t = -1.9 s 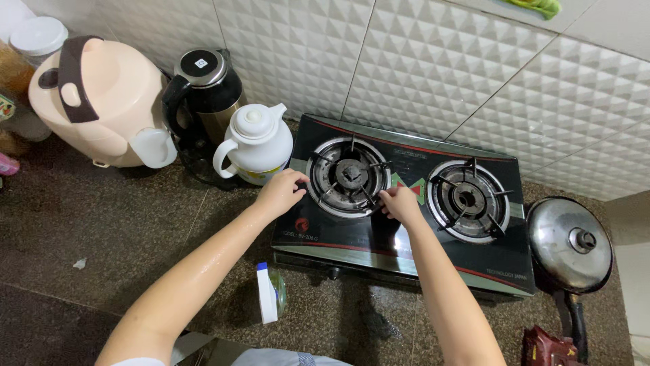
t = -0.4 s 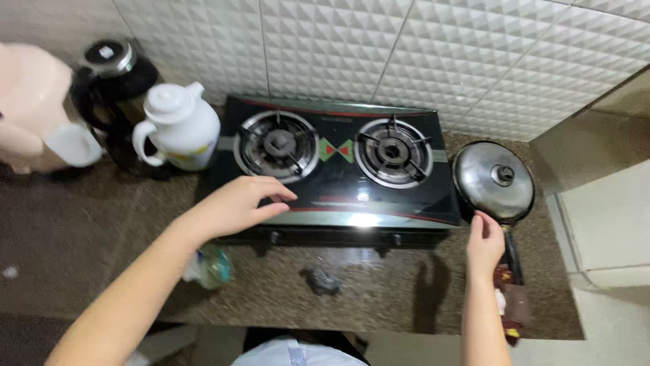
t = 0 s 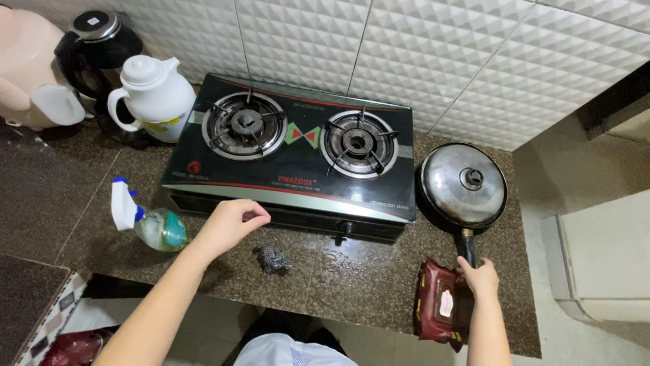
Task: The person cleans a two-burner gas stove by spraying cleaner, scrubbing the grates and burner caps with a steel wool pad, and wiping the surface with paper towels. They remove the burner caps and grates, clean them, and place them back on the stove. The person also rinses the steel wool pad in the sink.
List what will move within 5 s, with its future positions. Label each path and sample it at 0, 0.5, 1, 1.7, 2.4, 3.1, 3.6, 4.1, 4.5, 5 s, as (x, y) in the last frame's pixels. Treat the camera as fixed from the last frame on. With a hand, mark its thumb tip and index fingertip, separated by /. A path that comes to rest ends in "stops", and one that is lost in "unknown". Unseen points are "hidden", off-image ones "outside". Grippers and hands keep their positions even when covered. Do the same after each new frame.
black pan with steel lid: (463, 188) (463, 184) (462, 179) (378, 132) (371, 128) (367, 121) (367, 121) hidden hidden hidden
spray bottle with white and blue trigger: (152, 224) (152, 224) (152, 224) (152, 224) (152, 224) (178, 221) (92, 317) outside outside outside
steel wool pad: (273, 259) (273, 259) (273, 259) (273, 259) (273, 259) (287, 250) (222, 257) outside outside outside
left hand: (266, 220)/(267, 217) (277, 231)/(282, 226) (264, 245)/(267, 237) (254, 248)/(259, 240) (230, 253)/(234, 239) (187, 219)/(133, 190) (48, 321)/(43, 310) outside outside unknown
right hand: (458, 254)/(486, 255) (457, 254)/(469, 258) (456, 246)/(458, 252) (380, 214)/(384, 216) (365, 209)/(376, 209) (287, 264)/(291, 237) (223, 260)/(226, 246) outside outside outside

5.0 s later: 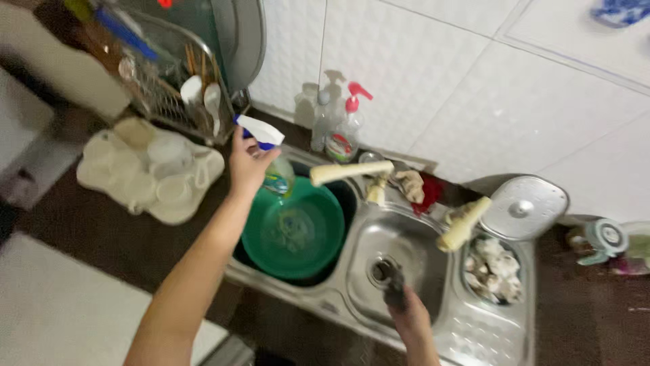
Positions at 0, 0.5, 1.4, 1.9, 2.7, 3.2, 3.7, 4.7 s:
spray bottle with white and blue trigger: (272, 165) (291, 118) (266, 114) stops
steel wool pad: (395, 289) (382, 316) (390, 274) (397, 260) (371, 261) (371, 255) (360, 254) (365, 266)
steel waste compartment lid: (524, 207) (524, 207) (524, 207) (524, 207) (524, 207) (527, 190) (518, 204) (481, 261)
crumpled paper towels: (493, 269) (493, 269) (493, 269) (493, 269) (472, 253) (486, 254) (486, 254) hidden
left hand: (279, 154)/(246, 127) (297, 109)/(275, 87) (369, 266)/(370, 260) (391, 258)/(395, 249) (371, 254)/(365, 248) (370, 250)/(364, 243) (359, 249)/(354, 248) (364, 262)/(363, 257)
right hand: (409, 290)/(399, 287) (397, 309)/(384, 305) (405, 279)/(399, 272) (458, 255)/(462, 252) (451, 272)/(459, 256) (536, 215)/(546, 213) (554, 216)/(556, 210) (493, 254)/(465, 239)

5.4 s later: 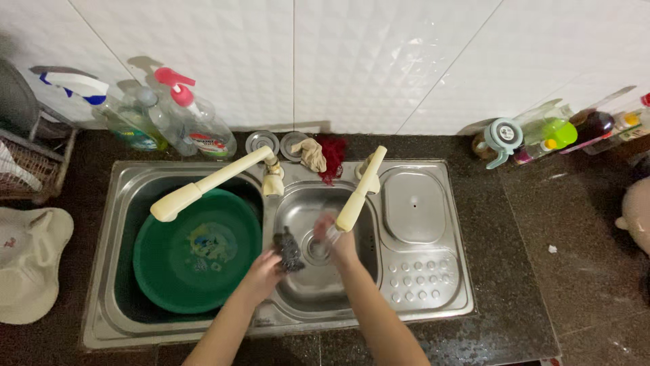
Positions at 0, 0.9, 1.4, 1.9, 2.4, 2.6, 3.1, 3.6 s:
steel wool pad: (287, 250) (318, 247) (330, 236) (323, 231) (320, 226) (329, 230) (330, 230) (334, 238)
left hand: (282, 255)/(286, 244) (314, 241)/(316, 236) (320, 244)/(321, 236) (323, 244)/(320, 226) (313, 232)/(314, 220) (319, 235)/(320, 222) (316, 227)/(323, 220) (274, 229)/(290, 223)
right hand: (329, 219)/(325, 217) (328, 241)/(335, 243) (331, 246)/(337, 239) (329, 239)/(334, 228) (355, 244)/(356, 231) (359, 250)/(359, 238) (332, 237)/(341, 221) (339, 241)/(341, 227)

